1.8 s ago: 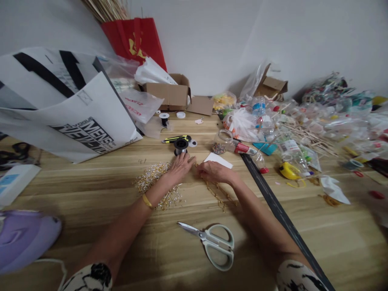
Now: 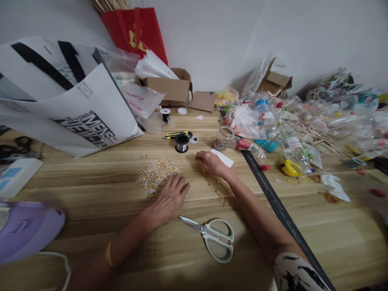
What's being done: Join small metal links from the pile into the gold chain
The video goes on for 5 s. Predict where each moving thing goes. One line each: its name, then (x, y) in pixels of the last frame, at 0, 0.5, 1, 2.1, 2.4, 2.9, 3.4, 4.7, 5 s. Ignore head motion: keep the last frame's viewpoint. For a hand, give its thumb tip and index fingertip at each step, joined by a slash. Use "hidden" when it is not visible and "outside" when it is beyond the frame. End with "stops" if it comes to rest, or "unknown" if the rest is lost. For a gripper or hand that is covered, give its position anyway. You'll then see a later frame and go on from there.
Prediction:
left hand: (181, 195)/(190, 186) (179, 199)/(191, 189) (180, 199)/(190, 188) (179, 200)/(190, 189) (180, 200)/(189, 190) (185, 197)/(190, 194) stops
right hand: (199, 161)/(196, 161) (202, 156)/(197, 151) (200, 164)/(194, 162) (196, 194)/(196, 195) (200, 195)/(196, 194) (200, 190)/(200, 193) (200, 195)/(202, 198) (191, 198)/(188, 197) (188, 201)/(184, 201)

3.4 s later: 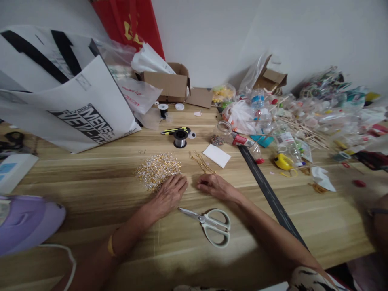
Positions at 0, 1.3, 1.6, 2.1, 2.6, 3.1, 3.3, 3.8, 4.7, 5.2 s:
left hand: (180, 191)/(189, 184) (182, 191)/(188, 187) (183, 193)/(189, 186) (184, 199)/(187, 189) (184, 198)/(189, 187) (184, 201)/(188, 187) (184, 201)/(188, 186) (186, 194)/(184, 190) (182, 186)/(182, 190) (179, 181)/(178, 186)
right hand: (199, 187)/(201, 190) (191, 190)/(187, 190) (188, 193)/(184, 193) (185, 193)/(186, 195) (185, 195)/(183, 194) (183, 195)/(185, 196) (183, 194)/(185, 196) (187, 192)/(184, 193) (189, 186)/(188, 187) (192, 182)/(189, 184)

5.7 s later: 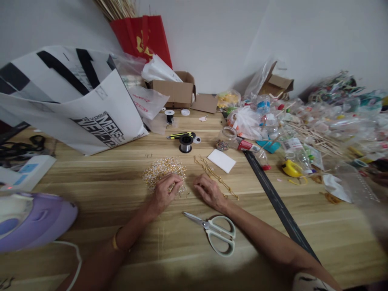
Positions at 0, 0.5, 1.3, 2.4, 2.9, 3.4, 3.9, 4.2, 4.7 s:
left hand: (182, 183)/(182, 187) (177, 173)/(177, 177) (192, 150)/(182, 133) (187, 148)/(180, 128) (185, 144)/(178, 127) (192, 190)/(192, 191) (186, 194)/(184, 197) (178, 188)/(182, 188) (181, 198)/(181, 196)
right hand: (197, 186)/(195, 189) (197, 187)/(195, 190) (194, 197)/(192, 198) (191, 224)/(189, 224) (206, 186)/(205, 189) (206, 180)/(205, 183) (200, 186)/(199, 189) (196, 189)/(195, 191) (190, 189)/(189, 191)

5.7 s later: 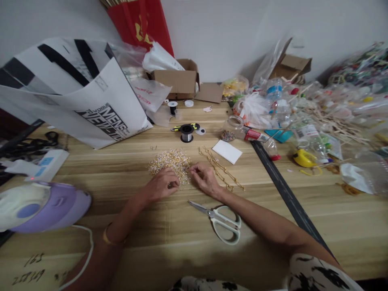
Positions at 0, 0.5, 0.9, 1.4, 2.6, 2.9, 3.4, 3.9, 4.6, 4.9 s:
left hand: (178, 185)/(177, 189) (177, 184)/(174, 189) (175, 181)/(175, 184) (177, 182)/(176, 186) (178, 179)/(181, 177) (179, 181)/(184, 177) (176, 180)/(179, 183) (176, 179)/(176, 182) (183, 169)/(184, 170) (180, 167)/(180, 169)

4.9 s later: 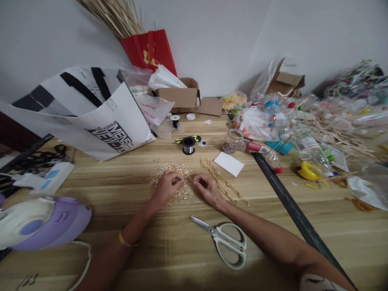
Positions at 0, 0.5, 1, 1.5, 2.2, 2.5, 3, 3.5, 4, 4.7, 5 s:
small metal link: (183, 179) (182, 183) (186, 183) (187, 186) stops
right hand: (194, 182)/(194, 185) (193, 186)/(192, 188) (192, 188)/(191, 191) (193, 193)/(191, 196) (192, 193)/(191, 195) (192, 191)/(190, 189) (190, 196)/(185, 186) (189, 195)/(186, 188) (190, 192)/(188, 192) (193, 193)/(192, 195) (192, 192)/(192, 195)

